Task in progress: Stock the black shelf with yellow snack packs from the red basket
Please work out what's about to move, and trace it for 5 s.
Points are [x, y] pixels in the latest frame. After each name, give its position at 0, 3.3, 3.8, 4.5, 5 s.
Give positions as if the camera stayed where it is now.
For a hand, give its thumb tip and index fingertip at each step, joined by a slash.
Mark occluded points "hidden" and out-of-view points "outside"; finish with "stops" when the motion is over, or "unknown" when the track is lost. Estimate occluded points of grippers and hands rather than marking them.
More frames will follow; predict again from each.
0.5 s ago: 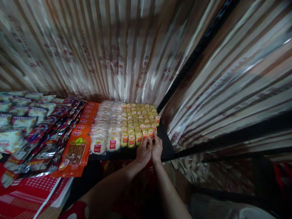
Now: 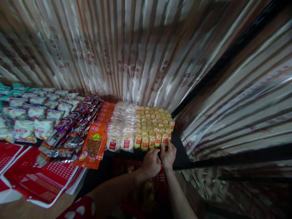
yellow snack pack with red label: hidden hidden [136, 177] [142, 176] [152, 170]

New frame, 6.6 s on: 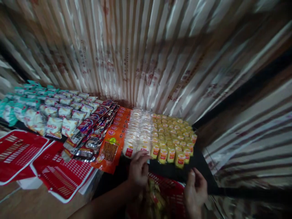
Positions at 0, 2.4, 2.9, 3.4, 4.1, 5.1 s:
left hand: [144, 163]/[153, 158] [121, 143]/[120, 136] [118, 142]/[118, 135] stops
right hand: [190, 171]/[192, 167] [119, 116]/[117, 114] [113, 118]/[112, 117] unknown

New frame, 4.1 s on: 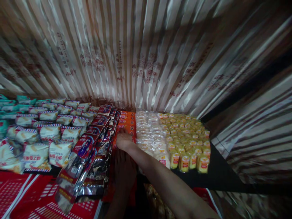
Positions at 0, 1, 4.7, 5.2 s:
left hand: [129, 160]/[127, 148] [126, 159]/[127, 149] [133, 110]/[136, 110] [136, 152]/[131, 142]
right hand: [119, 140]/[116, 137] [128, 178]/[123, 162] [168, 125]/[168, 120] [169, 158]/[172, 144]

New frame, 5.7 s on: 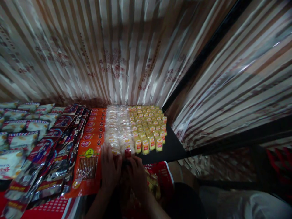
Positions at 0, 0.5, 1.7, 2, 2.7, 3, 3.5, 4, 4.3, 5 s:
left hand: [119, 156]/[109, 145] [120, 158]/[110, 148] [153, 161]/[158, 153] [155, 160]/[160, 152] [159, 154]/[163, 146] stops
right hand: [129, 162]/[127, 157] [129, 162]/[124, 152] [164, 149]/[166, 141] [161, 147]/[161, 141] [168, 145]/[164, 140] [163, 142]/[158, 137] [167, 135]/[169, 129] [162, 140]/[164, 135] [162, 139]/[163, 135] [167, 135]/[166, 132]

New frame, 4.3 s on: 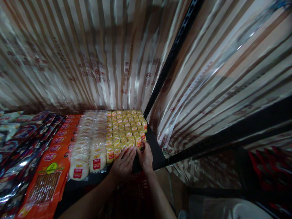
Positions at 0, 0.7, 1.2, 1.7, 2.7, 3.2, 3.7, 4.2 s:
right hand: [138, 146]/[141, 141] [144, 141]/[145, 137] [148, 136]/[146, 134] [142, 134]/[140, 131] [142, 129]/[143, 125] [140, 129]/[141, 124] [137, 124]/[137, 119] [133, 122]/[134, 118]

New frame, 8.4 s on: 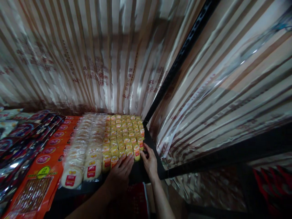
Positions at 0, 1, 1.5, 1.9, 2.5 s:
right hand: [142, 151]/[144, 144] [141, 149]/[141, 144] [142, 152]/[143, 151] [137, 153]/[138, 153] [136, 154]/[135, 153]

